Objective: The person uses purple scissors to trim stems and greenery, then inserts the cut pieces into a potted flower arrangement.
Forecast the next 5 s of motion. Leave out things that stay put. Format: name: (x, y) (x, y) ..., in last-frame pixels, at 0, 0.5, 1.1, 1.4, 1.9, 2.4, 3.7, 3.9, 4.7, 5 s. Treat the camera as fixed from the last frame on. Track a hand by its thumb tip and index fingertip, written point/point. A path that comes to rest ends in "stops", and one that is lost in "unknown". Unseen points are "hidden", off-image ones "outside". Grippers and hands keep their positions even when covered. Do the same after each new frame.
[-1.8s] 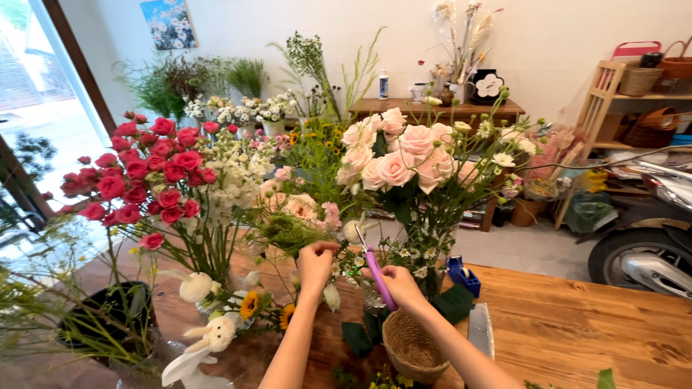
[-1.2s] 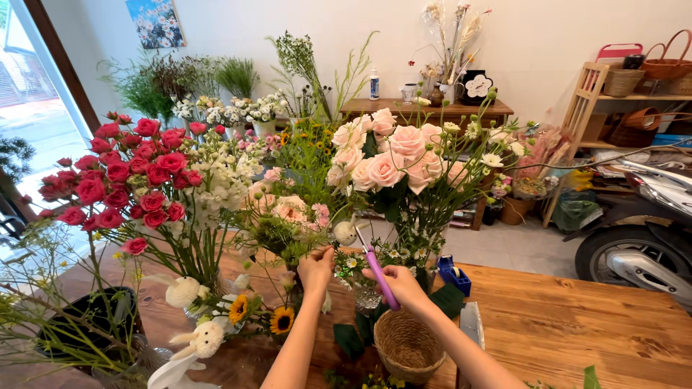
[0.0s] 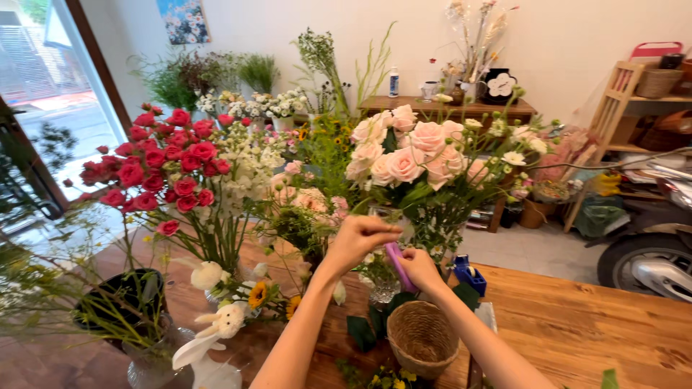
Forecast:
purple scissors: (397, 263) (513, 237) (619, 296) (642, 322) (578, 287) (505, 293) (387, 237) (378, 232) (361, 222) (357, 221)
thin green sprig: (398, 236) (565, 265) (671, 275) outside (556, 264) hidden hidden hidden hidden hidden
left hand: (400, 243)/(398, 233) (507, 282)/(508, 284) (611, 296)/(607, 294) (648, 277)/(633, 269) (514, 317)/(509, 317) (454, 358)/(456, 356) (324, 196)/(326, 198) (330, 198)/(332, 199) (325, 170)/(328, 171) (324, 171)/(330, 169)
right hand: (388, 258)/(393, 265) (503, 235)/(505, 245) (612, 292)/(612, 304) (631, 305)/(626, 316) (568, 282)/(574, 300) (490, 302)/(498, 307) (381, 243)/(390, 244) (370, 239)/(382, 239) (357, 224)/(369, 218) (348, 228)/(366, 221)

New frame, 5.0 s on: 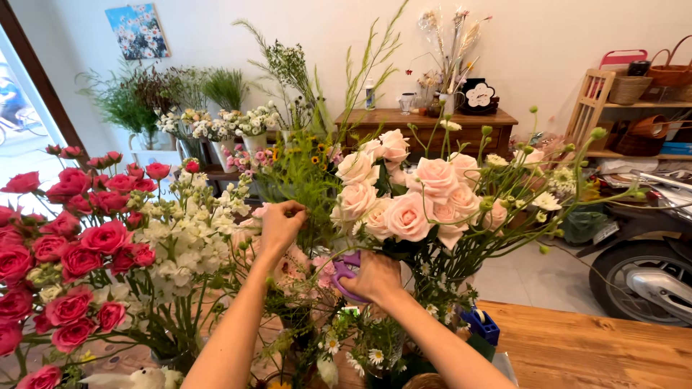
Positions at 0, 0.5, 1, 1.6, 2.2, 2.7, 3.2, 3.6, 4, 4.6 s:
purple scissors: (346, 272) (339, 273) (336, 270) (339, 270) (351, 256) (344, 249) (341, 232) (336, 210) (336, 199) (342, 188)
left hand: (303, 216)/(310, 212) (304, 213)/(309, 208) (301, 210)/(305, 205) (301, 224)/(304, 220) (283, 220)/(286, 221) (303, 238)/(311, 235) (312, 230)/(317, 226) (303, 226)/(302, 232) (310, 222)/(302, 206) (292, 206)/(300, 197)
right hand: (336, 284)/(357, 270) (329, 286)/(351, 275) (333, 281)/(351, 270) (330, 282)/(353, 269) (338, 265)/(356, 255) (340, 253)/(355, 247) (325, 235)/(330, 236) (311, 217)/(337, 192) (310, 211)/(330, 200) (328, 197)/(340, 185)

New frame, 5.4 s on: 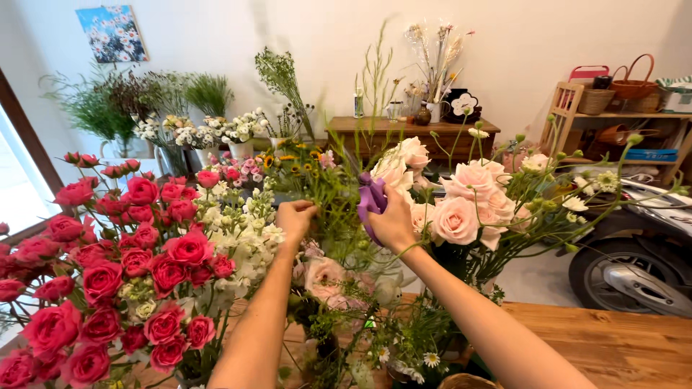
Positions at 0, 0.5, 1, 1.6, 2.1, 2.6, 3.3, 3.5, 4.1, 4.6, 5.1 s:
purple scissors: (369, 198) (372, 199) (373, 201) (385, 204) (404, 161) (617, 112) outside outside outside (637, 331) outside
long feathery green branch: (330, 184) (312, 165) (310, 112) (276, 5) (285, 36) outside outside outside outside (617, 314) (516, 356)
left hand: (322, 210)/(316, 206) (320, 188)/(316, 187) (321, 121)/(326, 127) outside (304, 41)/(306, 40) outside outside outside outside (642, 352)/(619, 336) (516, 340)/(510, 337)
right hand: (361, 208)/(368, 198) (368, 213)/(376, 205) (369, 218)/(378, 210) (374, 206)/(386, 212) (412, 120)/(378, 155) (587, 81)/(591, 99) outside outside outside (627, 313)/(615, 324) outside

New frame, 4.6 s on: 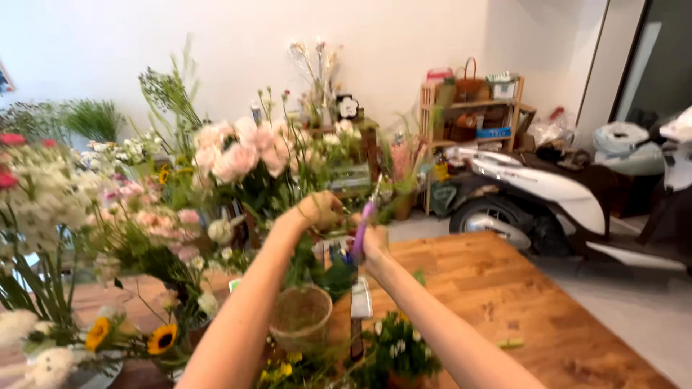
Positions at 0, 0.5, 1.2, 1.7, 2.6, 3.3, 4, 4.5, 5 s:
purple scissors: (363, 225) (330, 287) outside outside outside outside outside outside outside
long feathery green branch: (335, 211) (297, 263) (311, 346) outside (294, 384) outside outside outside outside
left hand: (346, 229)/(344, 227) (292, 248)/(292, 249) (299, 323)/(305, 317) outside (269, 376)/(273, 370) (264, 382)/(263, 373) outside/(278, 386) (264, 386)/(265, 378) (265, 384)/(264, 375)
right hand: (354, 214)/(353, 224) (312, 284)/(317, 287) outside outside outside outside outside outside outside

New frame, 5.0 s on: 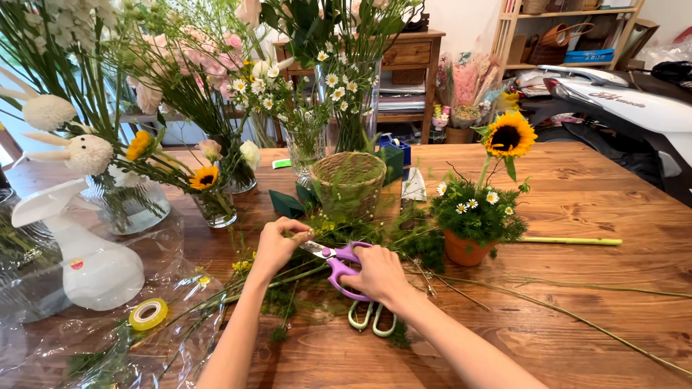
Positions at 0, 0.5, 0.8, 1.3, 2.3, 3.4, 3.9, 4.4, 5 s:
purple scissors: (345, 265) (404, 280) (434, 281) (433, 278) (440, 274) (449, 273) (442, 279) (440, 279) (436, 280)
short feathery green cutting: (338, 200) (365, 180) (372, 195) (355, 188) (366, 214) stops
left hand: (311, 237)/(311, 229) (392, 218)/(393, 212) (414, 223)/(413, 219) (384, 212)/(386, 207) (403, 250)/(405, 248) (397, 251)/(398, 247) (401, 255)/(401, 250) (402, 257)/(401, 253) (403, 248)/(403, 247)
right hand: (338, 279)/(357, 264) (409, 298)/(417, 283) (435, 293)/(447, 282) (439, 289)/(441, 277) (437, 282)/(445, 269) (439, 283)/(453, 272) (440, 288)/(447, 270) (444, 290)/(446, 268) (440, 292)/(444, 278)

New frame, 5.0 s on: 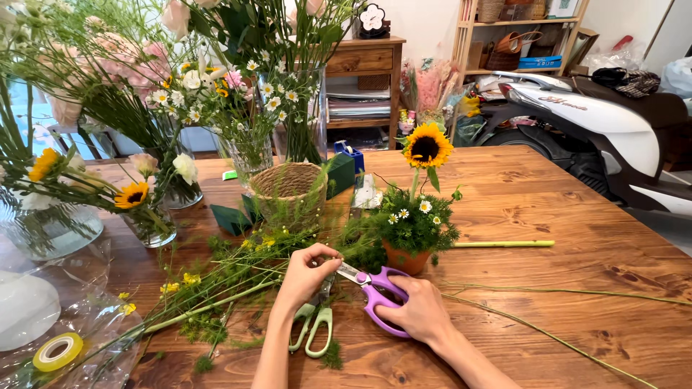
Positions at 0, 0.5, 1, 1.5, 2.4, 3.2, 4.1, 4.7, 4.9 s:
purple scissors: (378, 292) (377, 292) (380, 292) (388, 304) stops
short feathery green cutting: (301, 225) (298, 223) (303, 216) (310, 226) (305, 214) (303, 214) (310, 243) stops
left hand: (340, 261)/(341, 260) (335, 256)/(334, 261) (341, 251)/(344, 248) (374, 244)/(376, 245) (357, 224)/(366, 209) (362, 231)/(356, 231) (382, 283)/(381, 285) (365, 272)/(369, 267) (365, 263)/(370, 260)
right hand: (377, 306)/(384, 290) (376, 306)/(384, 294) (376, 304)/(391, 296) (393, 281)/(389, 279) (405, 265)/(432, 244) (405, 267)/(420, 255) (386, 280)/(383, 272) (489, 215)/(489, 214) (478, 200)/(478, 199)

